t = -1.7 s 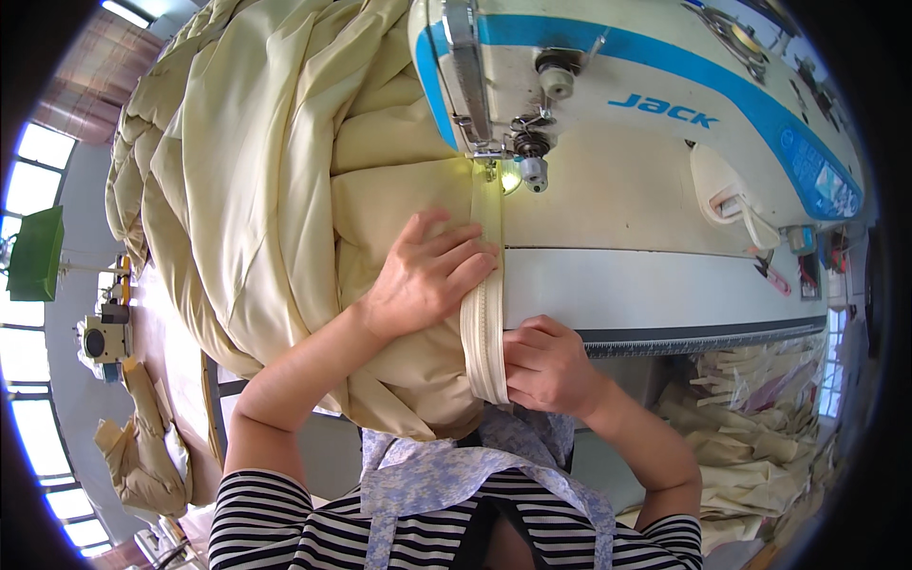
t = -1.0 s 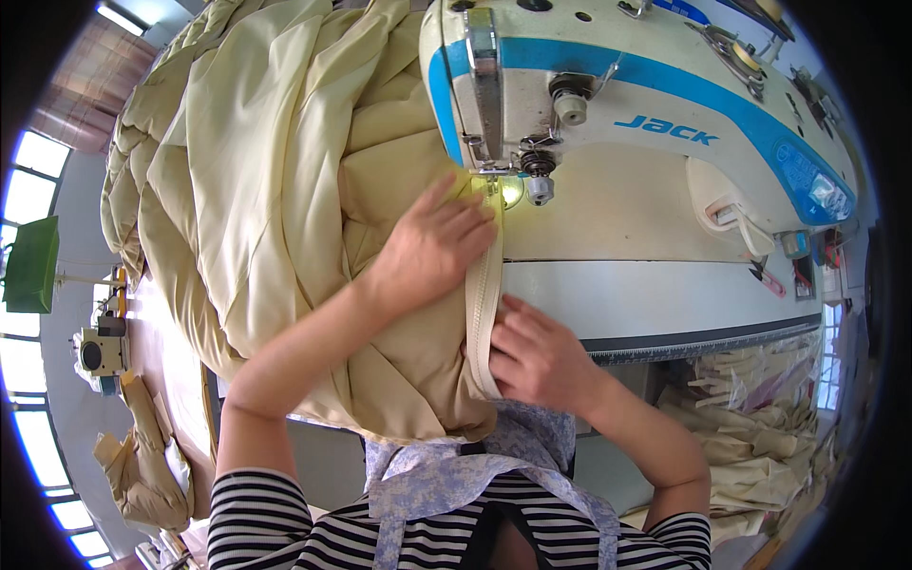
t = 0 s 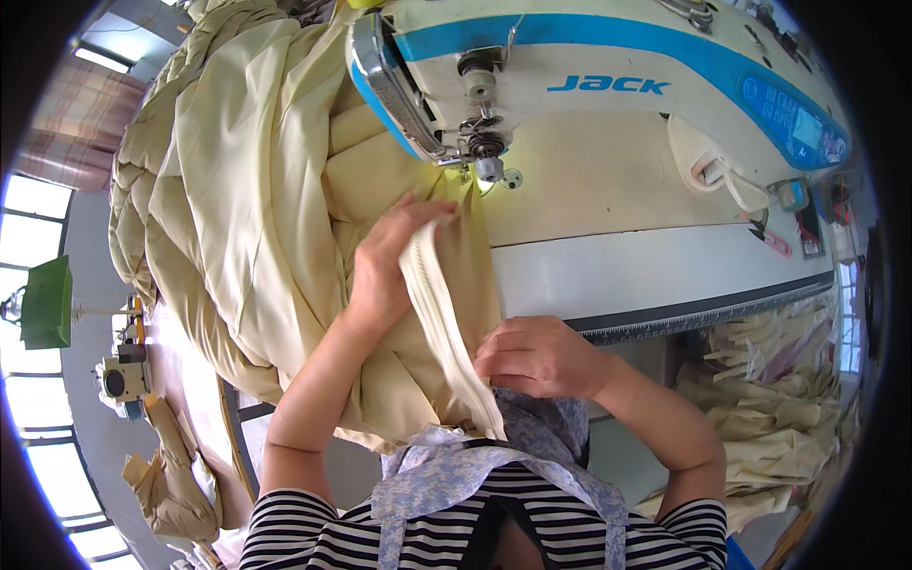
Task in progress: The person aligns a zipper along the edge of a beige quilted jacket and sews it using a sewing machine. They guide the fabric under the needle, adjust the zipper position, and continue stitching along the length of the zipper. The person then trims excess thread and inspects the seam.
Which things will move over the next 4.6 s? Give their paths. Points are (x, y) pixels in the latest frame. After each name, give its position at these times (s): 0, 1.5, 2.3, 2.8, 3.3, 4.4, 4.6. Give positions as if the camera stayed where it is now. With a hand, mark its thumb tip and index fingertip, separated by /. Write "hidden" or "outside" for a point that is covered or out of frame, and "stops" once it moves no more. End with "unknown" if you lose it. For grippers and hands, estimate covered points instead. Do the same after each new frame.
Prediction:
beige quilted jacket: (292, 214) (297, 245) (313, 286) (290, 243) (298, 201) (284, 220) (284, 218)
cream zipper: (435, 306) (477, 303) (477, 322) (477, 298) (456, 293) (477, 295) (485, 290)
left hand: (444, 236)/(445, 209) (461, 348)/(496, 324) (433, 425)/(448, 410) (441, 330)/(460, 293) (404, 317)/(442, 277) (466, 266)/(469, 240) (466, 280)/(477, 254)
right hand: (488, 383)/(484, 373) (488, 441)/(475, 426) (488, 461)/(478, 456) (521, 401)/(521, 387) (431, 380)/(435, 388) (504, 353)/(493, 344) (503, 357)/(497, 348)

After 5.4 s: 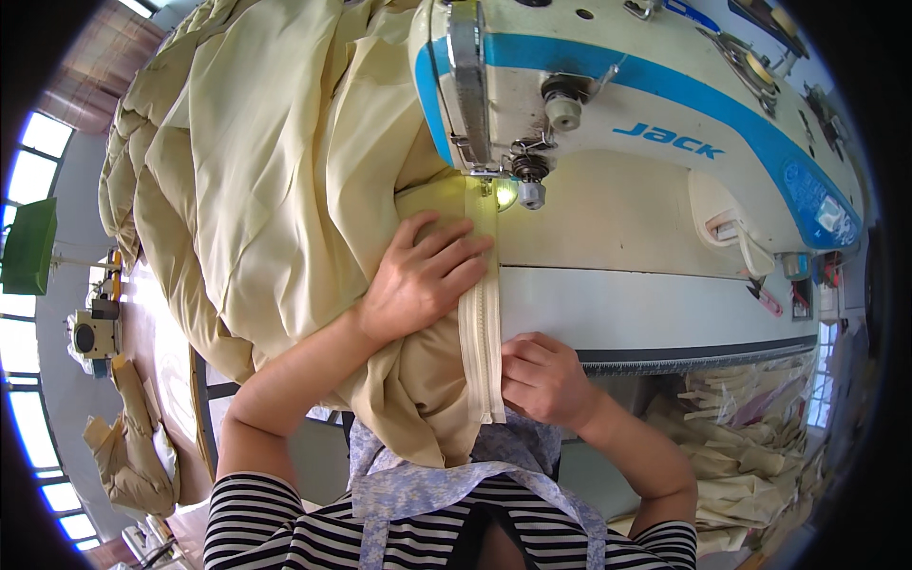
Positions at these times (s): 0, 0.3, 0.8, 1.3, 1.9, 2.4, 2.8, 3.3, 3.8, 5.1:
beige quilted jacket: (292, 207) (287, 200) (286, 195) (296, 183) (284, 175) (291, 197) (294, 205) stops
cream zipper: (482, 302) (485, 296) (477, 292) (472, 282) (468, 257) (481, 252) (483, 250) (483, 243) stops
left hand: (467, 276)/(473, 260) (467, 264)/(474, 247) (457, 283)/(480, 260) (454, 269)/(485, 254) (459, 227)/(483, 212) (380, 365)/(387, 345) (474, 333)/(486, 289) (465, 311)/(475, 286) (451, 317)/(476, 290) (467, 324)/(479, 289)
right hand: (498, 388)/(494, 380) (503, 371)/(499, 362) (488, 392)/(473, 379) (482, 394)/(472, 384) (478, 356)/(476, 341) (449, 420)/(450, 409) (449, 419)/(446, 410) (497, 318)/(503, 303) (487, 382)/(477, 370) (482, 382)/(466, 367)

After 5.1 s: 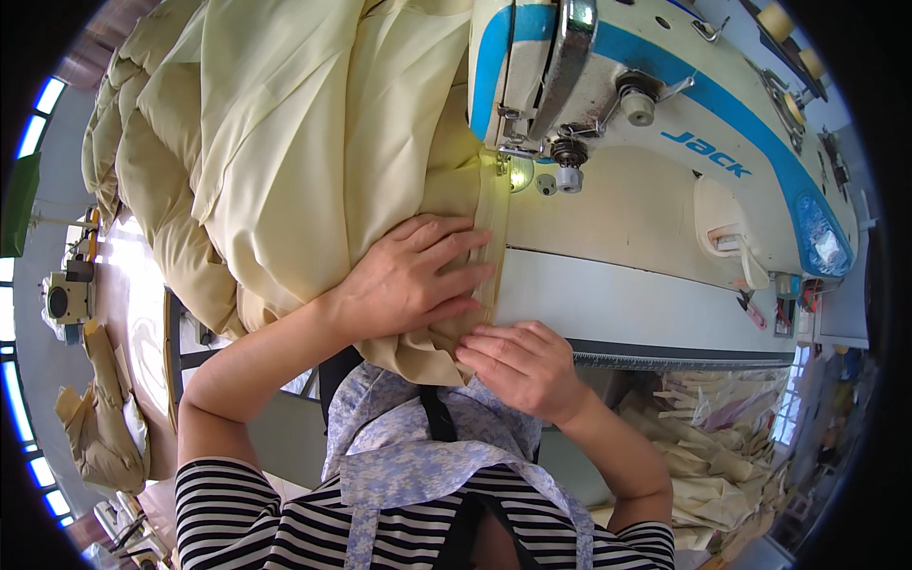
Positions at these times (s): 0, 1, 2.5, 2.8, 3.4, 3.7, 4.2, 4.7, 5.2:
beige quilted jacket: (292, 164) (299, 125) (298, 98) (296, 94) (287, 99) (285, 99) (282, 103) (264, 112) (242, 171)
cream zipper: (492, 221) (498, 202) (498, 196) (495, 196) (493, 188) (494, 188) (496, 190) (460, 207) (418, 227)
left hand: (467, 304)/(484, 268) (475, 230)/(492, 213) (466, 188)/(479, 179) (466, 184)/(475, 174) (472, 173)/(481, 165) (474, 170)/(481, 163) (473, 167)/(479, 161) (407, 108)/(411, 80) (303, 287)/(324, 258)
right hand: (478, 365)/(464, 348) (481, 305)/(479, 295) (488, 260)/(488, 254) (487, 253)/(487, 248) (492, 246)/(489, 236) (492, 242)/(489, 233) (493, 239)/(489, 231) (493, 232)/(492, 226) (375, 420)/(375, 412)

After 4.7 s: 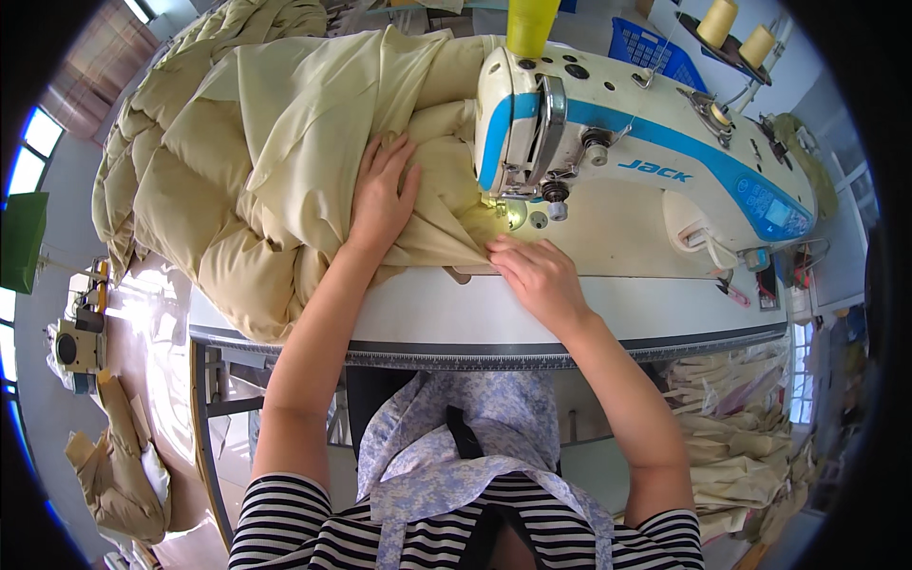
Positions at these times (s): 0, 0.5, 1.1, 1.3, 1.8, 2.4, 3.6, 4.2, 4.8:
beige quilted jacket: (292, 171) (276, 224) (269, 225) (268, 216) (268, 213) (281, 212) (311, 222) (303, 240) (313, 251)
cream zipper: (469, 247) (438, 266) (445, 271) (427, 278) (427, 275) (447, 269) (471, 320) (474, 306) (481, 307)
thin white marking pen: (737, 295) (737, 295) (737, 295) (737, 295) (737, 295) (737, 295) hidden (566, 328) (524, 294)
left hand: (414, 166)/(416, 141) (336, 327)/(354, 301) (420, 201)/(414, 155) (403, 233)/(414, 184) (390, 242)/(389, 233) (435, 190)/(444, 169) (475, 281)/(478, 234) (468, 291)/(485, 255) (470, 345)/(484, 264)
right hand: (498, 266)/(496, 261) (410, 445)/(410, 437) (402, 461)/(399, 450) (401, 451)/(400, 440) (395, 375)/(380, 361) (407, 398)/(382, 380) (708, 276)/(709, 268) (560, 319)/(548, 307) (503, 285)/(492, 299)

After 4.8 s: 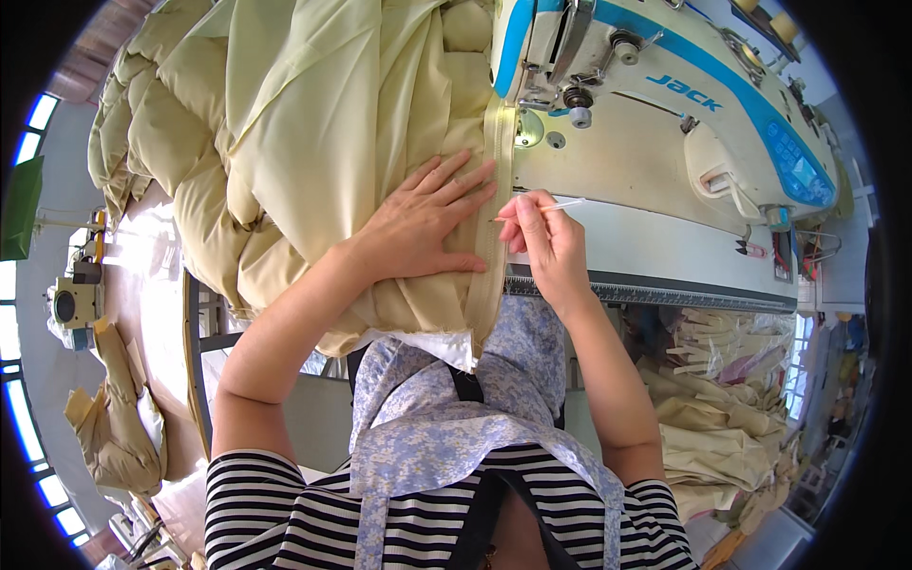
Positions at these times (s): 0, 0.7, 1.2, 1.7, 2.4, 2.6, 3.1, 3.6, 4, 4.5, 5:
beige quilted jacket: (314, 164) (309, 177) (303, 168) (297, 164) (301, 171) (301, 173) (298, 160) (279, 150) (283, 160) (280, 178) (282, 189)
cream zipper: (492, 228) (490, 233) (478, 218) (464, 224) (469, 237) (467, 238) (472, 211) (434, 208) (434, 217) (443, 212) (440, 227)
thin white marking pen: (542, 209) (521, 208) (496, 275) (491, 231) (483, 169) (481, 170) hidden hidden hidden (465, 209) (430, 190)
left hand: (478, 268)/(497, 183) (478, 273)/(490, 189) (455, 275)/(476, 201) (463, 225)/(473, 153) (470, 234)/(482, 145) (471, 235)/(482, 145) (466, 205)/(475, 138) (352, 200)/(348, 171) (451, 147)/(467, 115) (429, 248)/(447, 163) (429, 248)/(450, 162)
right hand: (517, 202)/(505, 218) (495, 213)/(493, 222) (513, 280)/(492, 235) (442, 346)/(438, 333) (480, 173)/(474, 187) (479, 175)/(474, 188) (520, 208)/(497, 184) (410, 330)/(394, 313) (400, 368)/(381, 347) (497, 199)/(481, 225) (440, 206)/(441, 208)

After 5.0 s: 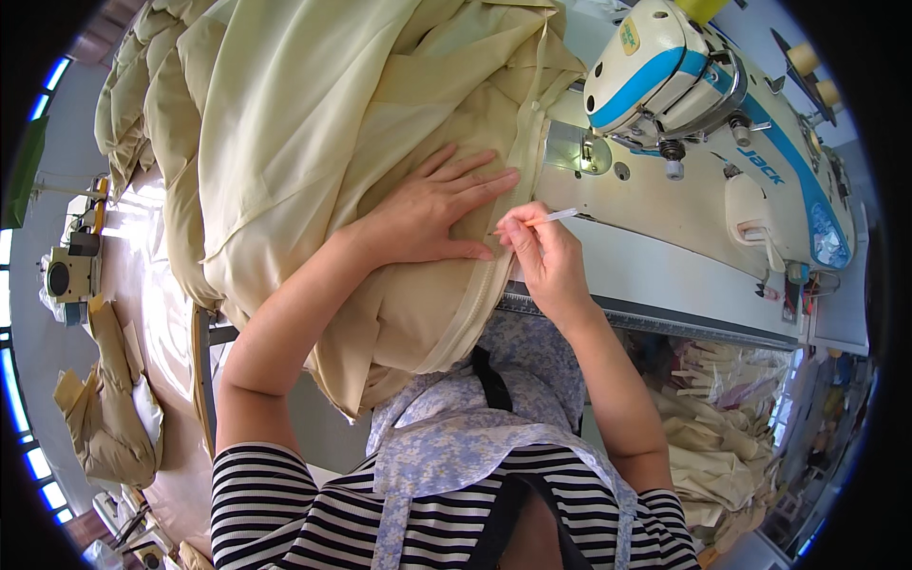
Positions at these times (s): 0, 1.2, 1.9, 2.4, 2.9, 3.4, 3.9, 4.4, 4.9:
beige quilted jacket: (328, 178) (331, 151) (329, 155) (327, 156) (327, 139) (344, 74) (330, 117) (330, 121) (311, 122)
cream zipper: (499, 242) (494, 202) (506, 198) (504, 198) (511, 190) (465, 211) (498, 202) (514, 196) (512, 175)
thin white marking pen: (539, 221) (560, 125) (542, 107) (539, 108) (621, 211) (754, 279) (773, 296) stops
left hand: (483, 261)/(519, 177) (489, 172)/(498, 144) (487, 169)/(498, 147) (489, 171)/(498, 148) (494, 111)/(502, 93) (504, 108)/(518, 91) (518, 119)/(525, 103) (529, 121)/(529, 108) (501, 83)/(510, 93)
right hand: (506, 222)/(504, 223) (534, 122)/(525, 116) (528, 110)/(528, 109) (524, 113)/(526, 111) (609, 203)/(597, 197) (760, 261)/(745, 267) (643, 262)/(632, 267) (535, 165)/(538, 148) (502, 58)/(503, 97)

